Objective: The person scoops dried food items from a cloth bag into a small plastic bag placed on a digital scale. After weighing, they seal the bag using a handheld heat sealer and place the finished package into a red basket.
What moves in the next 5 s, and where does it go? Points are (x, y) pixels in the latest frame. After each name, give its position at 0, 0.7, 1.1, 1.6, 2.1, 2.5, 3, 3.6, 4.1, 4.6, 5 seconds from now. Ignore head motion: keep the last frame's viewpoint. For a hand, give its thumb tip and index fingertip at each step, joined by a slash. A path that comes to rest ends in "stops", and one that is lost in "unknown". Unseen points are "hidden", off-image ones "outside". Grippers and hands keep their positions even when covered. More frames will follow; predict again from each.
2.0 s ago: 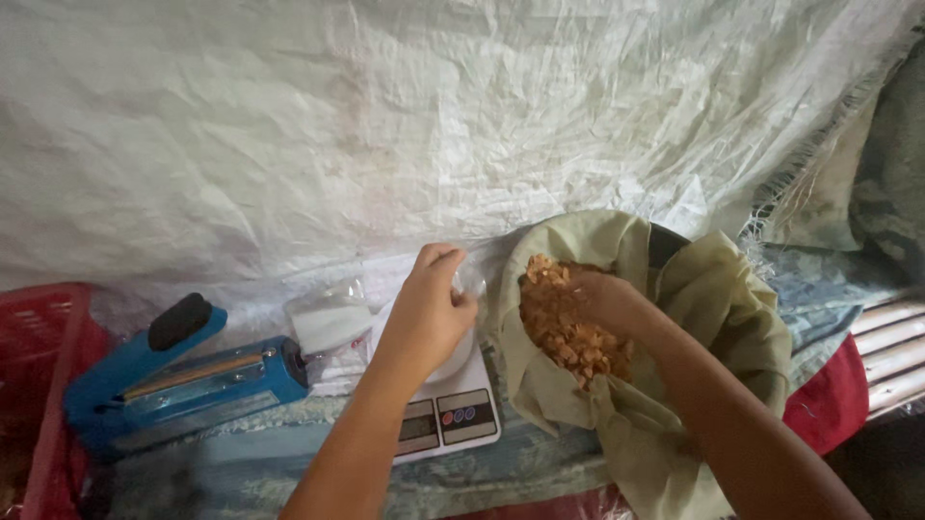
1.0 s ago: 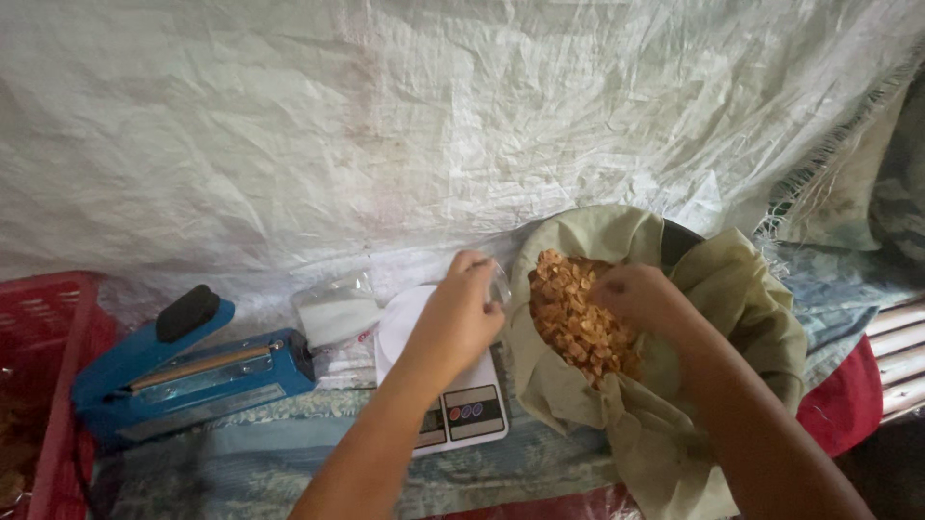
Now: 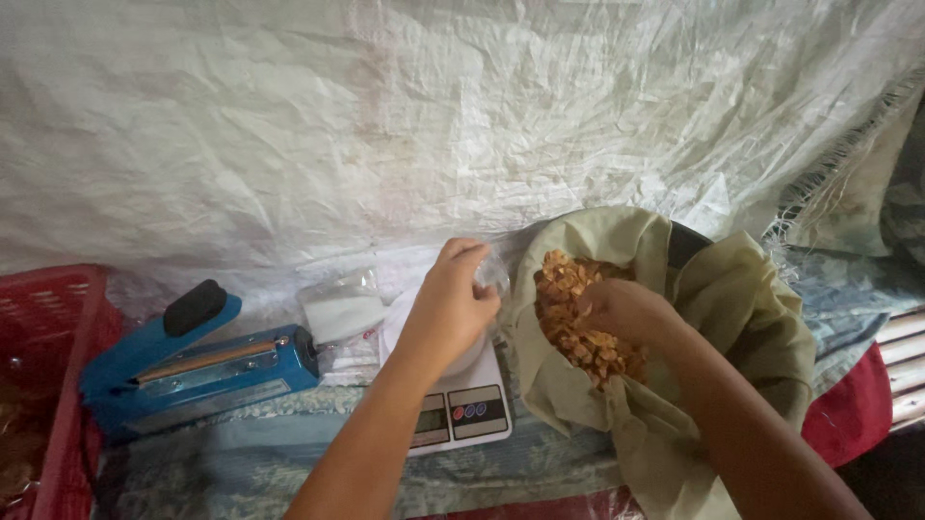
golden dried food chip: hidden hidden hidden hidden (586, 285) (525, 265) hidden hidden hidden hidden hidden
left hand: (494, 288)/(488, 246) (501, 299)/(495, 256) (499, 294)/(496, 252) (498, 296)/(493, 254) (497, 296)/(495, 256) (505, 303)/(502, 258) (497, 293)/(490, 252) (509, 304)/(504, 263) (499, 298)/(493, 256) (502, 307)/(494, 263) (504, 303)/(498, 264)
right hand: (585, 321)/(586, 303) (500, 277)/(502, 269) (574, 303)/(565, 278) (597, 285)/(592, 271) (590, 285)/(599, 287) (523, 269)/(536, 264) (583, 289)/(590, 292) (561, 273)/(571, 273) (556, 276)/(569, 276) (598, 309)/(601, 308) (592, 313)/(593, 313)

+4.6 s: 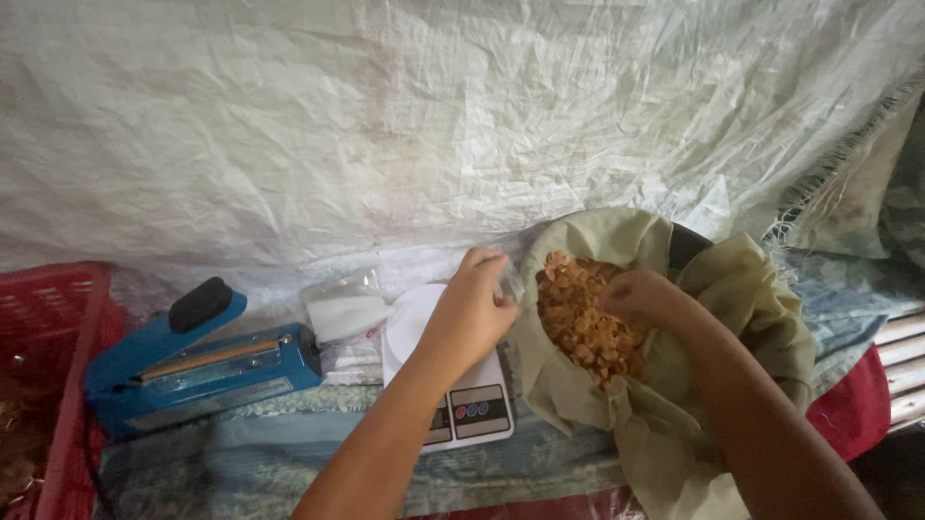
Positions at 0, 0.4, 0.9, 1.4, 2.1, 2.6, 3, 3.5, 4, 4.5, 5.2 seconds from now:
left hand: (512, 304)/(505, 260) (514, 300)/(508, 261) (517, 304)/(517, 275) (506, 293)/(500, 249) (513, 296)/(506, 253) (515, 297)/(506, 255) (514, 296)/(507, 258) (515, 307)/(514, 263) (505, 293)/(499, 249) stops
right hand: (605, 308)/(609, 307) (600, 312)/(600, 312) (525, 275)/(521, 269) (572, 290)/(577, 285) (610, 330)/(613, 324) (594, 283)/(595, 283) (607, 320)/(610, 316) (529, 277)/(527, 264) (601, 297)/(603, 290) (612, 310)/(620, 309) (626, 286)/(624, 276)

